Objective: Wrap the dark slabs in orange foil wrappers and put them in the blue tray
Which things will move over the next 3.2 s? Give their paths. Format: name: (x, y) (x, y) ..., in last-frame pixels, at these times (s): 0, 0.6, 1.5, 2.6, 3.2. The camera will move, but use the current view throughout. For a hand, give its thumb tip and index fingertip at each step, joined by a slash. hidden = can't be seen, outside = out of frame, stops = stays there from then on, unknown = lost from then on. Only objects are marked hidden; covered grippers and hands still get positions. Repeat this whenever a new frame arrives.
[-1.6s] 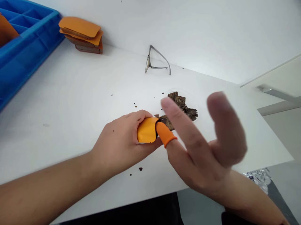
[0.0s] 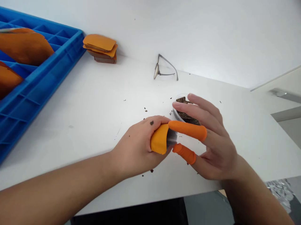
orange foil wrapper: (162, 139) (166, 145) (187, 112) (174, 126) (169, 142)
left hand: (171, 143)/(172, 130) (177, 151)/(176, 135) (160, 126)/(156, 131) (168, 123)/(166, 127) (177, 137)/(173, 143)
right hand: (179, 143)/(173, 125) (178, 138)/(175, 137) (203, 115)/(206, 110) (188, 124)/(185, 120) (182, 136)/(177, 135)

